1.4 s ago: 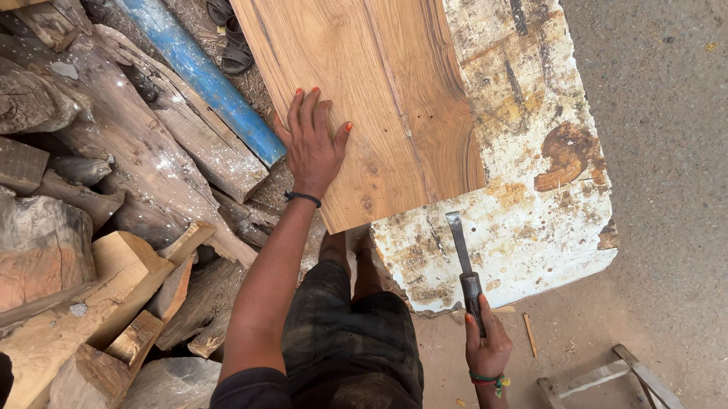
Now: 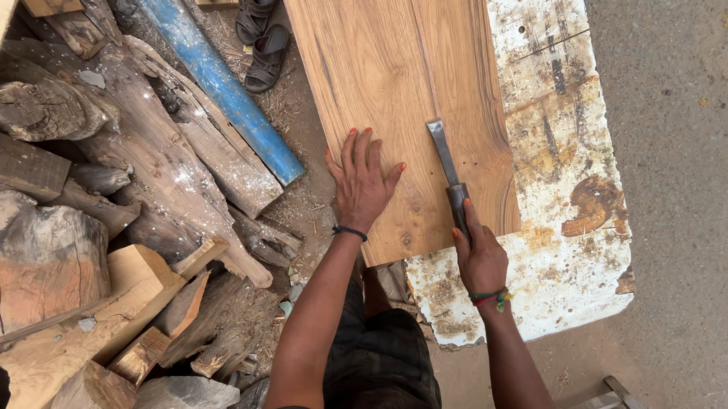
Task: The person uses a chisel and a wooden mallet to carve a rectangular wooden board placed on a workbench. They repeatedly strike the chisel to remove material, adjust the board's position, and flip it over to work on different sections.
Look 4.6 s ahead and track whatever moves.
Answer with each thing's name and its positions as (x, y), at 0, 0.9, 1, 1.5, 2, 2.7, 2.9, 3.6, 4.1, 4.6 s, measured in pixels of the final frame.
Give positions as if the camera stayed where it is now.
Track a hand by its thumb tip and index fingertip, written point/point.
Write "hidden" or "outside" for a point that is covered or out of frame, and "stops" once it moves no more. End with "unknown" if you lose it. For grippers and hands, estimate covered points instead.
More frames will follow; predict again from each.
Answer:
metal chisel with dark handle: (454, 184) (462, 164) (458, 147) (461, 159) (450, 120) (449, 114) (434, 64) outside outside outside
right hand: (457, 230)/(472, 199) (458, 204)/(476, 172) (456, 191)/(473, 159) (460, 202)/(478, 170) (450, 166)/(466, 131) (450, 159)/(466, 124) (441, 114)/(456, 79) (418, 21)/outside outside outside

